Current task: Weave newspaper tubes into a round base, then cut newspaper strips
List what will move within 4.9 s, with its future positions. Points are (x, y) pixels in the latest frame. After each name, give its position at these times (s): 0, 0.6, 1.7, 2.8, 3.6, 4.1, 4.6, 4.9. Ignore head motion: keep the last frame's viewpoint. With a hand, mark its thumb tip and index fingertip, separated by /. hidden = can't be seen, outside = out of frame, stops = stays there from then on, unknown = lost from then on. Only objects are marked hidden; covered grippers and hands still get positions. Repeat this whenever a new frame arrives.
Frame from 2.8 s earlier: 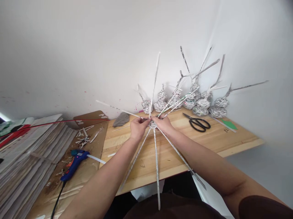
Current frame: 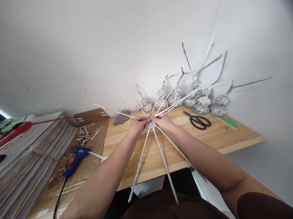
woven newspaper tube base with long spokes: (152, 124) (150, 123) (149, 124) (155, 117) (147, 128) (147, 127) (145, 128) (142, 125)
left hand: (153, 119)/(149, 118) (150, 117)/(147, 119) (148, 117)/(145, 119) (140, 114)/(134, 107) (144, 127)/(140, 121) (144, 123)/(139, 121) (144, 124)/(138, 124) (141, 121)/(136, 118)
right hand: (149, 118)/(150, 120) (149, 111)/(150, 115) (145, 114)/(149, 119) (148, 108)/(152, 111) (139, 121)/(143, 122) (141, 121)/(144, 122) (139, 120)/(142, 123) (141, 121)/(145, 124)

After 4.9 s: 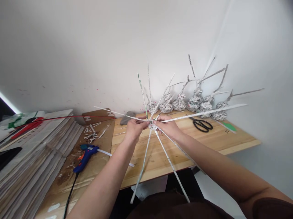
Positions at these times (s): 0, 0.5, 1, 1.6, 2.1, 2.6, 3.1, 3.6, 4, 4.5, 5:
woven newspaper tube base with long spokes: (152, 125) (155, 125) (155, 125) (154, 129) (153, 132) (150, 131) (147, 128) stops
left hand: (153, 121)/(147, 119) (155, 123)/(150, 120) (154, 123)/(151, 120) (153, 126)/(149, 123) (153, 129)/(147, 125) (146, 125)/(141, 126) (145, 125)/(144, 123) stops
right hand: (152, 121)/(155, 124) (152, 119)/(157, 123) (152, 120)/(156, 123) (150, 122)/(154, 125) (147, 125)/(149, 125) (145, 122)/(148, 124) (144, 121)/(144, 124) (145, 121)/(145, 123) (146, 121)/(146, 124) (146, 122)/(148, 126) (146, 124)/(147, 126)

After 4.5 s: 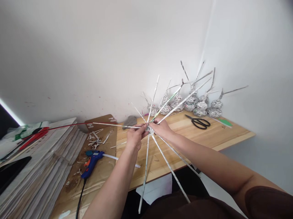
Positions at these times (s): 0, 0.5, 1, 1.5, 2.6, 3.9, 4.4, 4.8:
woven newspaper tube base with long spokes: (151, 129) (150, 129) (150, 131) (150, 128) (146, 120) (155, 125) stops
left hand: (148, 124)/(144, 124) (148, 124)/(144, 124) (148, 125)/(145, 126) (147, 122)/(144, 124) (143, 116)/(140, 118) (155, 122)/(153, 123) (154, 121)/(153, 120) (153, 120)/(152, 121)
right hand: (148, 123)/(150, 127) (148, 126)/(149, 127) (148, 127)/(149, 128) (145, 121)/(150, 123) (156, 130)/(159, 136) (153, 118)/(155, 123) (154, 121)/(153, 121) (153, 122)/(156, 122)

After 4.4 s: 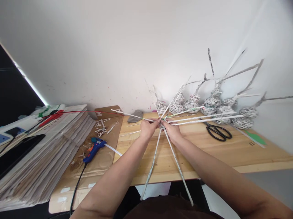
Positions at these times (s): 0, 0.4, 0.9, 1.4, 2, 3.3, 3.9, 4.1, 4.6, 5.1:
woven newspaper tube base with long spokes: (162, 125) (162, 125) (162, 125) (163, 125) (166, 121) (159, 129) (159, 129) (159, 129) (161, 129) (161, 130)
left hand: (161, 120)/(160, 120) (160, 120)/(159, 120) (161, 120)/(159, 120) (161, 120)/(160, 120) (161, 123)/(158, 118) (160, 123)/(157, 124) (159, 125)/(155, 124) (159, 125)/(156, 123) (160, 126)/(158, 124) (160, 127)/(157, 125)
right hand: (161, 121)/(159, 121) (160, 122)/(162, 122) (159, 121)/(163, 123) (160, 120)/(161, 121) (165, 115)/(167, 119) (157, 125)/(159, 128) (158, 126)/(159, 125) stops

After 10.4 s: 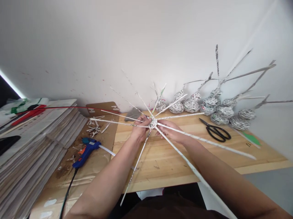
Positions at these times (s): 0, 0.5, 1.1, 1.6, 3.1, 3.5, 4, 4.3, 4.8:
woven newspaper tube base with long spokes: (153, 123) (159, 126) (159, 129) (161, 131) (161, 130) stops
left hand: (153, 118)/(148, 119) (159, 121)/(155, 119) (160, 123)/(155, 125) (162, 124)/(158, 124) (161, 125)/(159, 124) (160, 125)/(160, 123) (160, 125)/(159, 125) (160, 125)/(159, 123) (160, 125)/(160, 122)
right hand: (159, 125)/(155, 125) (160, 120)/(160, 125) (158, 122)/(160, 125) (160, 121)/(162, 124) (162, 120)/(163, 123) (161, 121)/(162, 123) (161, 122)/(163, 121) stops

